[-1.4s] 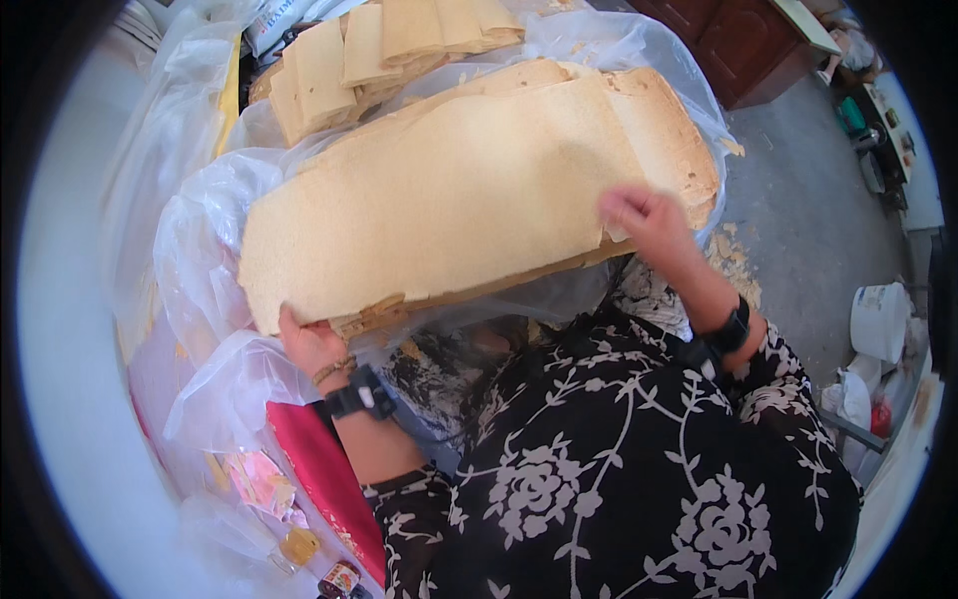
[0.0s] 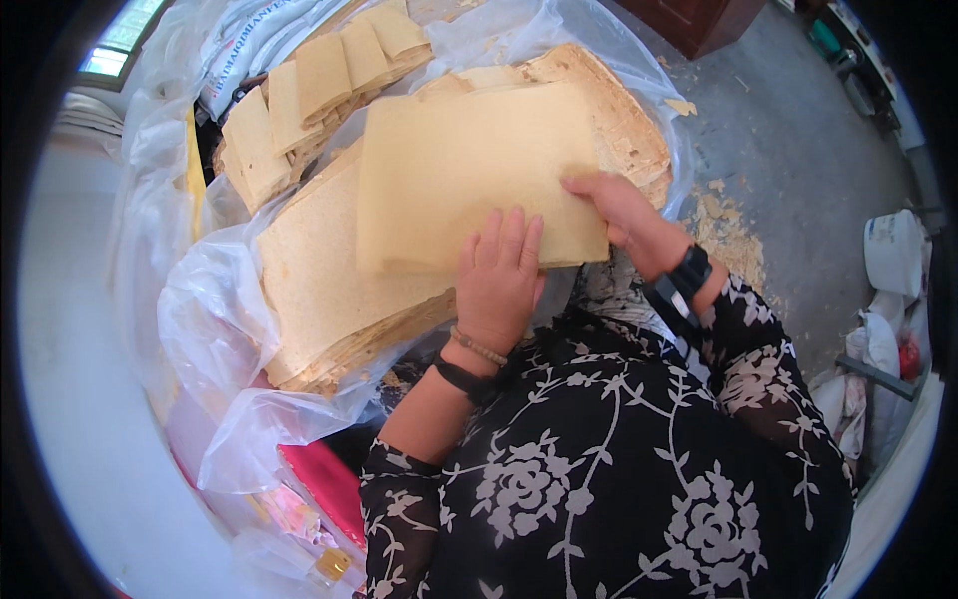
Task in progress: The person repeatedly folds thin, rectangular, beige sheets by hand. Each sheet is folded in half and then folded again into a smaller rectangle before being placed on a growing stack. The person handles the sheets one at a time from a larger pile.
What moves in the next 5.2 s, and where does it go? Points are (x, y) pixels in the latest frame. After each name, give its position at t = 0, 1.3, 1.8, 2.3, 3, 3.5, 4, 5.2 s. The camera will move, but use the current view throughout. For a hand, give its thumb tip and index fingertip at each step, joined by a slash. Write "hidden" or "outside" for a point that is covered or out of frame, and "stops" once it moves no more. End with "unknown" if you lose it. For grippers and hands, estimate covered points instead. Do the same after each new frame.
thin beige sheet: (479, 177) (380, 232) (402, 237) (396, 230) (395, 235) (322, 140) (304, 68) (307, 85)
thin beige sheet: (319, 270) (319, 270) (319, 270) (319, 270) (319, 270) (319, 270) (319, 270) (435, 225)
left hand: (528, 266)/(531, 221) (432, 298)/(400, 262) (357, 299)/(365, 297) (363, 252)/(329, 252) (430, 267)/(377, 226) (305, 204)/(295, 193) (305, 125)/(293, 119) (347, 345)/(355, 350)
right hand: (561, 180)/(548, 181) (466, 248)/(436, 230) (477, 186)/(471, 183) (450, 163)/(479, 161) (424, 226)/(405, 192) (477, 183)/(459, 155) (477, 199)/(461, 171) (692, 150)/(680, 143)

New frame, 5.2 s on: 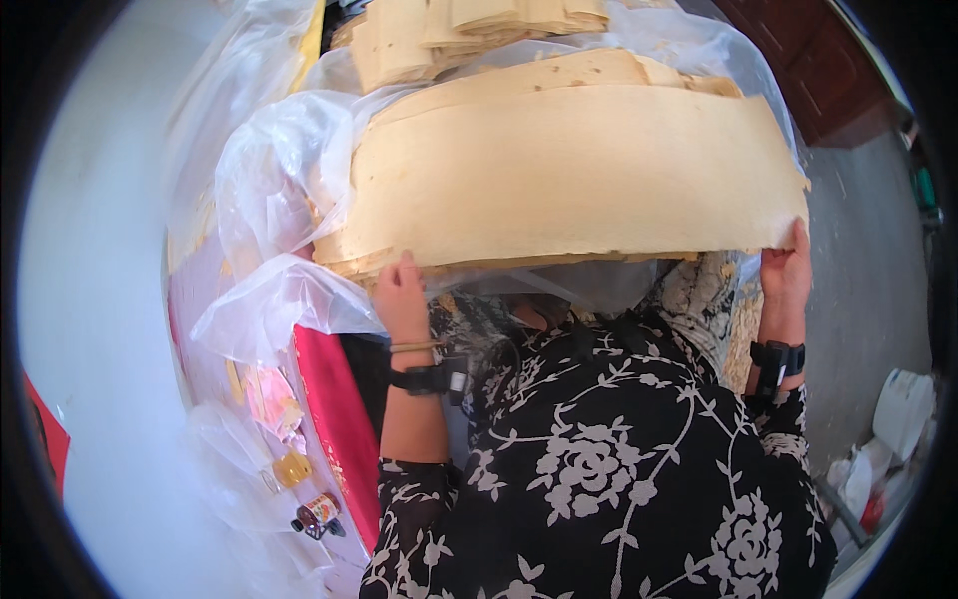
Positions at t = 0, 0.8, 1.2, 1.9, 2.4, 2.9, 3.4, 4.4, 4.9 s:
thin beige sheet: (569, 172) (599, 167) (684, 155) (632, 159) (583, 140) (573, 132) (565, 165) (554, 150) (558, 151)
left hand: (422, 249)/(425, 259) (376, 160)/(376, 159) (666, 236)/(679, 200) (584, 259)/(601, 234) (532, 187)/(525, 179) (559, 219)/(553, 176) (479, 209)/(481, 207) (539, 178)/(520, 135) (538, 202)/(532, 157)
right hand: (797, 220)/(789, 210) (705, 230)/(685, 222) (725, 222)/(683, 206) (630, 251)/(609, 247) (615, 212)/(599, 177) (637, 197)/(616, 152) (653, 175)/(641, 163) (552, 172)/(546, 135) (566, 152)/(563, 115)

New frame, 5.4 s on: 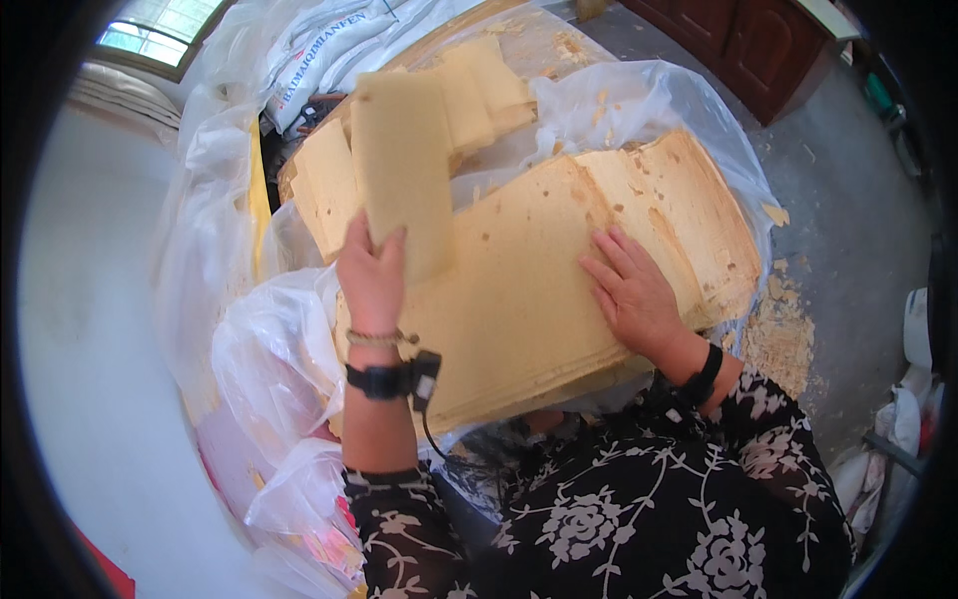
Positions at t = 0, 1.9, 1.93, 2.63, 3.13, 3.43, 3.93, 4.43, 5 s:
thin beige sheet: (404, 172) (407, 126) stops
bunch of thin beige sheets: (494, 292) (500, 306) (501, 303) (435, 262) (468, 291) (488, 289) (534, 290) (501, 274) (499, 290)
left hand: (397, 231)/(382, 211) (582, 339)/(554, 301) (584, 338)/(553, 300) (455, 320)/(456, 301) (534, 296)/(530, 269) (538, 297)/(536, 270) (615, 292)/(604, 263) (563, 271)/(547, 254) (589, 275)/(573, 255)
right hand: (601, 288)/(589, 254) (662, 280)/(635, 289) (658, 277)/(632, 290) (659, 292)/(645, 275) (669, 240)/(667, 256) (684, 220)/(655, 238) (675, 262)/(662, 252) (703, 232)/(684, 231) (669, 223)/(672, 254)

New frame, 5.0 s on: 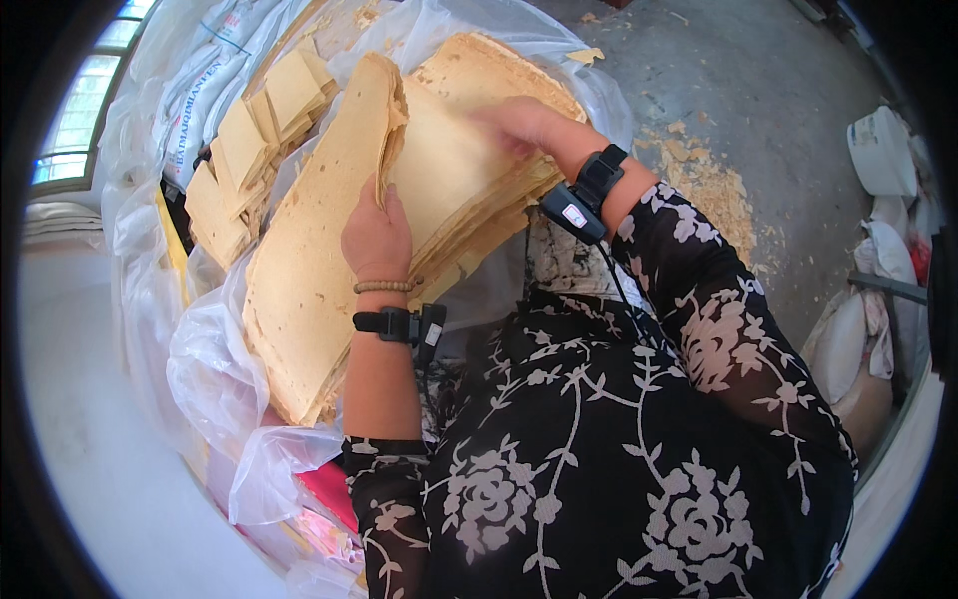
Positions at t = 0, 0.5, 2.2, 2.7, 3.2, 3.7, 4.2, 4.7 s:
bunch of thin beige sheets: (322, 232) (326, 225) (117, 346) (147, 252) (190, 174) (357, 236) (344, 258) (344, 240)
left hand: (391, 188)/(377, 178) (414, 197)/(397, 173) (49, 385)/(54, 375) unknown
right hand: (468, 113)/(488, 140) (483, 125)/(505, 147) (439, 245)/(419, 219) (490, 132)/(491, 132) (469, 228)/(446, 265) (527, 149)/(493, 155) (516, 151)/(516, 144) (496, 140)/(508, 125)

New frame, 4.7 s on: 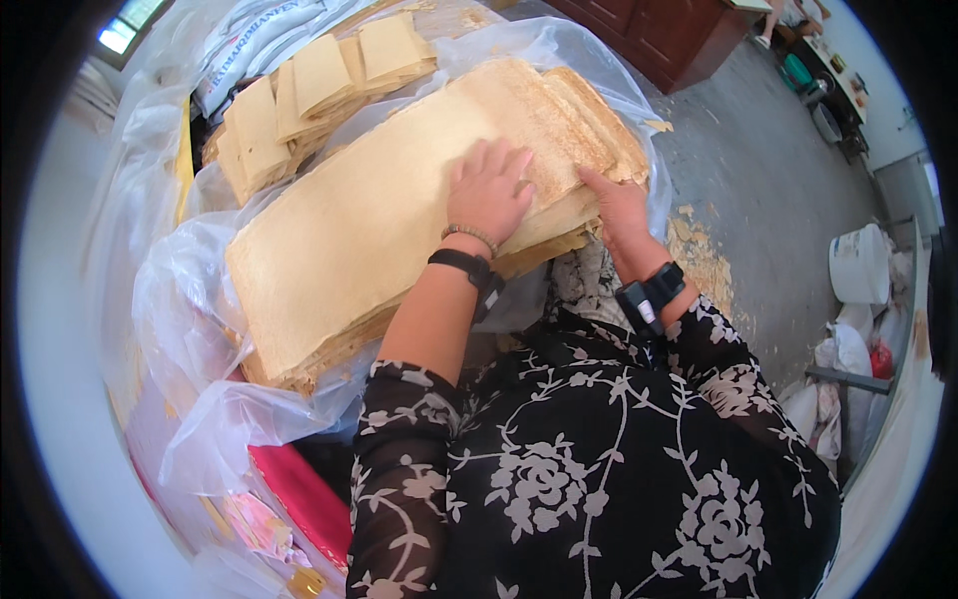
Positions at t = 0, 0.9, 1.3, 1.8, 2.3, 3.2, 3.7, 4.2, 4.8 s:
bunch of thin beige sheets: (412, 202) (437, 194) (417, 185) (386, 211) (337, 242) (353, 232) (328, 237) (373, 221) (384, 220)
left hand: (528, 189)/(523, 154) (542, 206)/(531, 163) (495, 156)/(495, 130) (503, 168)/(509, 140) (277, 254)/(249, 256) (253, 255)/(251, 256) (217, 255)/(220, 265) (253, 348)/(259, 346) (290, 337)/(302, 342)
right hand: (582, 167)/(589, 159) (610, 148)/(579, 145) (548, 127)/(542, 133) (545, 126)/(548, 124) (366, 227)/(344, 197) (339, 285)/(320, 266) (332, 272)/(324, 246) (330, 265)/(332, 251) (433, 210)/(428, 179)

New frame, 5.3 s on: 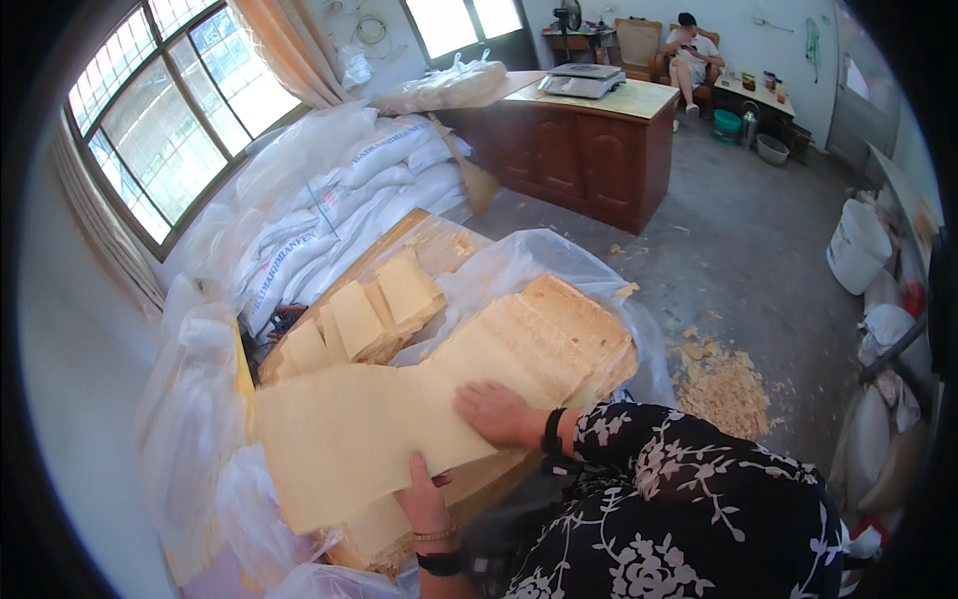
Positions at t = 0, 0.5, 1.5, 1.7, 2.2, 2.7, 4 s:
bunch of thin beige sheets: (412, 419) (422, 441) (434, 436) (433, 434) (437, 435) (437, 435) (445, 436)
left hand: (408, 460)/(405, 452) (404, 505)/(401, 497) (416, 529)/(433, 533) (420, 530)/(438, 536) (401, 512)/(398, 505) (550, 435)/(525, 398) (557, 423)/(525, 393)
right hand: (470, 419)/(463, 405) (480, 404)/(471, 376) unknown

